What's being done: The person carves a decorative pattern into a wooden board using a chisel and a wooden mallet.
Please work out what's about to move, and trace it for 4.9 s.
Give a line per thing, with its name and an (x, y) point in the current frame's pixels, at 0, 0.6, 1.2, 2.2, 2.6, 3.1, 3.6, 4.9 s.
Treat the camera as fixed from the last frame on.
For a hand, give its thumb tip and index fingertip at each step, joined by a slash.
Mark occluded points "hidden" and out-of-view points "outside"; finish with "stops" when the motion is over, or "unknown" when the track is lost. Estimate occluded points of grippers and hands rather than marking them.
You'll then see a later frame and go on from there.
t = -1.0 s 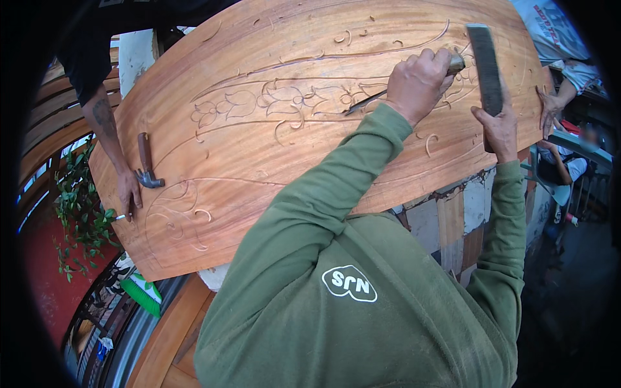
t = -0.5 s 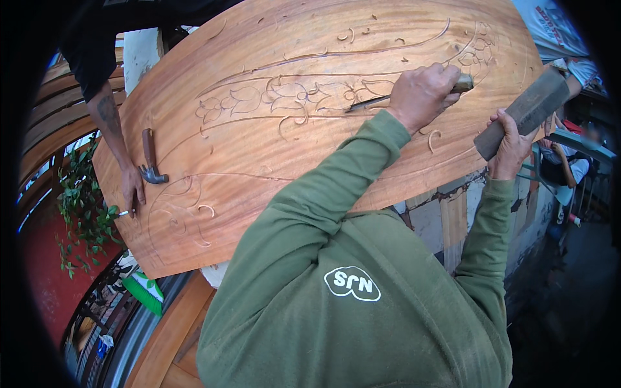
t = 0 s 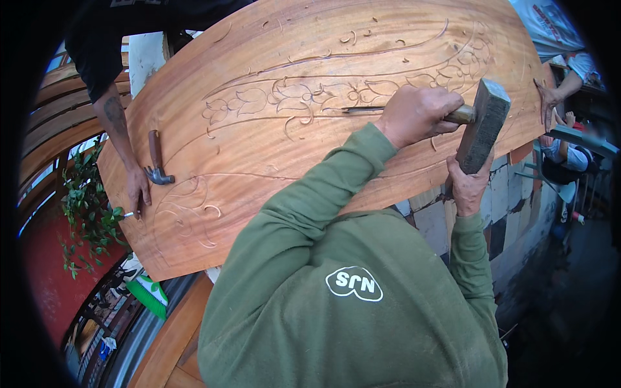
wooden-handled carving chisel: (409, 111) (406, 120) (402, 122) (396, 114) (392, 104) (390, 96) (385, 97) (277, 148)
dark wooden block mallet: (481, 131) (516, 175) (466, 154) (464, 141) (462, 126) (489, 108) (457, 99) (462, 128)
left hand: (455, 126)/(456, 104) (449, 144)/(451, 125) (445, 141)/(445, 127) (442, 126)/(440, 115) (442, 112)/(439, 104) (438, 93)/(433, 83) (434, 97)/(430, 84) (318, 122)/(298, 101)
right hand: (458, 155)/(487, 132) (487, 167)/(507, 163) (442, 173)/(472, 154) (447, 161)/(481, 146) (443, 148)/(471, 125) (458, 125)/(482, 106) (437, 126)/(462, 97) (450, 144)/(452, 127)

